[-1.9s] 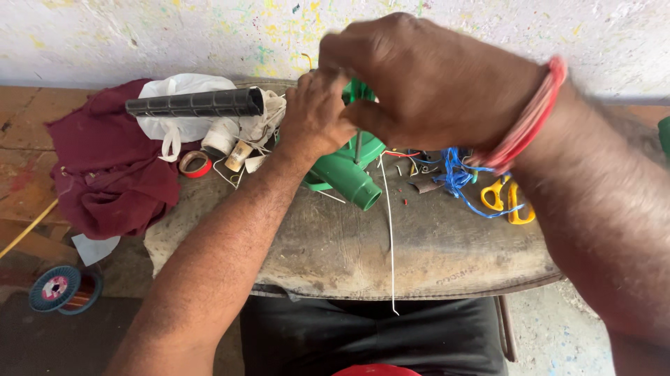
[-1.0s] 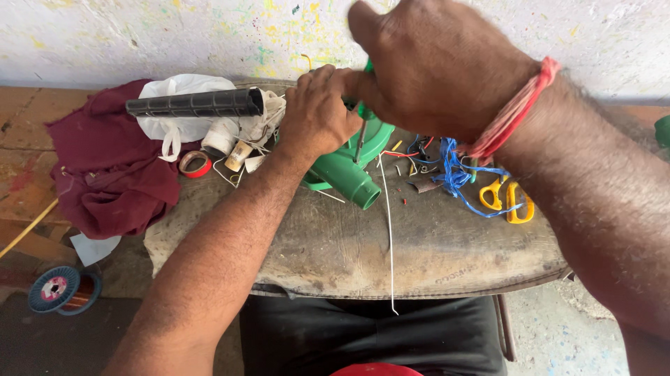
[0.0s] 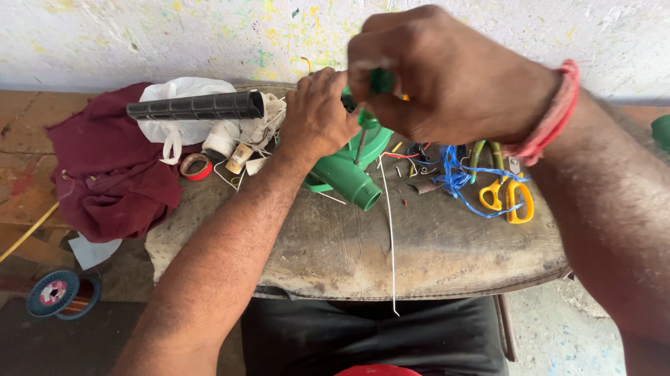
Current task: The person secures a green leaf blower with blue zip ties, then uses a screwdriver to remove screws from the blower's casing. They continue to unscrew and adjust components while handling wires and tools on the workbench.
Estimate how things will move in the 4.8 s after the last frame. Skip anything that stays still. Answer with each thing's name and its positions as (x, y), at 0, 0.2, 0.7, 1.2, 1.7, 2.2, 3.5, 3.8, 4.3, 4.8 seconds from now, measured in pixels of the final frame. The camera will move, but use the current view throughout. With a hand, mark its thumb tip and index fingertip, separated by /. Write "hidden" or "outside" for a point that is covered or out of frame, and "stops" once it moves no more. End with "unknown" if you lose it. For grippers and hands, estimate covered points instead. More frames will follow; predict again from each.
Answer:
green-handled screwdriver: (370, 113) (450, 64) (501, 128) (490, 128) (489, 129) (459, 138) stops
left hand: (363, 108)/(345, 77) (372, 105)/(347, 74) (368, 90)/(345, 65) (346, 137)/(341, 108) (345, 135)/(344, 105) (277, 88)/(280, 79) (307, 103)/(289, 104) (304, 101)/(288, 104) (313, 93)/(290, 100) (314, 93)/(292, 100)
right hand: (375, 101)/(372, 92) (480, 52)/(480, 36) (522, 135)/(525, 133) (497, 137)/(506, 133) (492, 136)/(502, 133) (507, 106)/(509, 108) (459, 102)/(478, 108) stops

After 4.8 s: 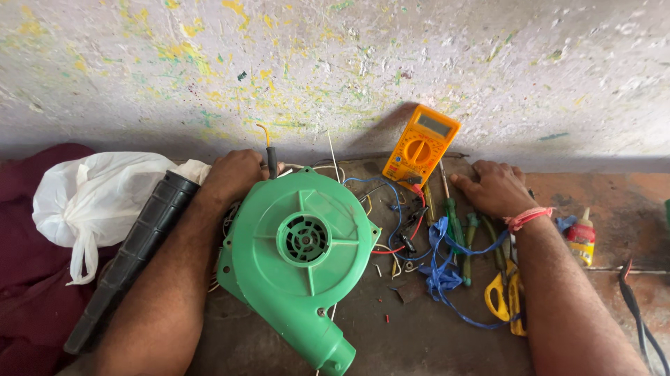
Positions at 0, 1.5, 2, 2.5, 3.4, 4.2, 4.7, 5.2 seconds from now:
green-handled screwdriver: (451, 212) (451, 212) (471, 225) (559, 143) (489, 157) (453, 158) (449, 229) (333, 163)
left hand: (283, 169)/(257, 173) (268, 164)/(265, 141) (336, 290)/(339, 193) (334, 264)/(323, 168) (341, 262)/(325, 181) (350, 269)/(330, 186) (344, 273)/(340, 242) (350, 308)/(342, 296)
right hand: (454, 177)/(475, 174) (463, 191)/(485, 184) (455, 215)/(468, 191) (557, 170)/(568, 152) (501, 188)/(498, 153) (464, 199)/(471, 190) (430, 312)/(490, 279) (410, 236)/(421, 200)

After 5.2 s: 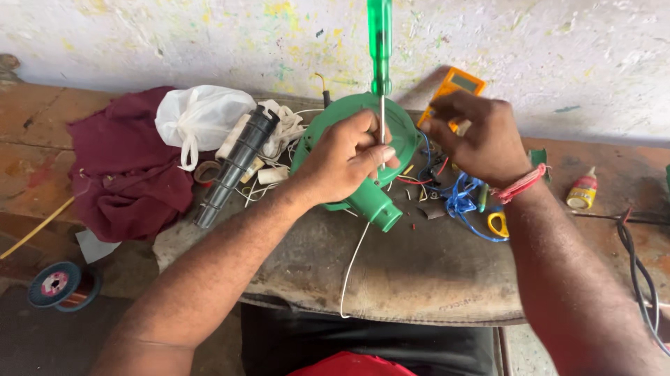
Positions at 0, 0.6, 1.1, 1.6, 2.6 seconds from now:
green-handled screwdriver: (381, 78) (400, 110) (405, 121) (401, 122) (410, 125)
left hand: (391, 151)/(385, 146) (389, 174)/(381, 170) (388, 183)/(381, 175) (393, 182)/(384, 176) (391, 178)/(398, 169)
right hand: (432, 122)/(441, 100) (398, 104)/(417, 44) (387, 127)/(396, 80) (389, 117)/(395, 70) (413, 111)/(417, 50)

